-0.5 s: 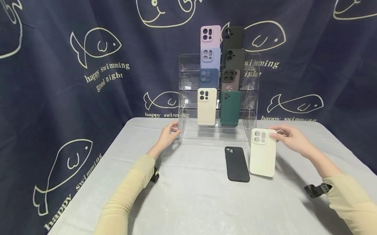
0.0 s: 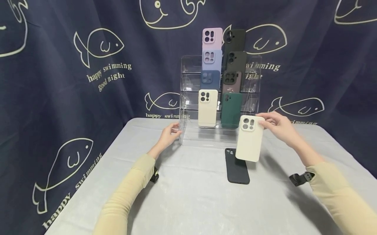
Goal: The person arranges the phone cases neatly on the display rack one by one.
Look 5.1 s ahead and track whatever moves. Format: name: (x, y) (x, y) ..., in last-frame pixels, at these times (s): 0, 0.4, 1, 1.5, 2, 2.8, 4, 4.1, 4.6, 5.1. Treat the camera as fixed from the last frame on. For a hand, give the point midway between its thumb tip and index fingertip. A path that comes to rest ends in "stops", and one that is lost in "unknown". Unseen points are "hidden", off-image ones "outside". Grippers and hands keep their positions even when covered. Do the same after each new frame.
cream phone case: (249, 138) (232, 129) (212, 122) (208, 125) stops
right hand: (262, 118) (244, 110) (224, 105) (219, 108) (220, 111) (231, 131) (240, 153) (240, 154) (243, 154) (244, 159)

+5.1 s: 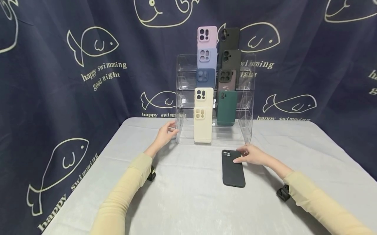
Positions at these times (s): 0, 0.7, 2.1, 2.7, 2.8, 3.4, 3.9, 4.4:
black phone case: (233, 168) (234, 168) (234, 138) (232, 122) (231, 120) (228, 124) stops
right hand: (239, 156) (242, 153) (246, 121) (246, 108) (245, 107) (241, 110) (241, 111) (243, 114)

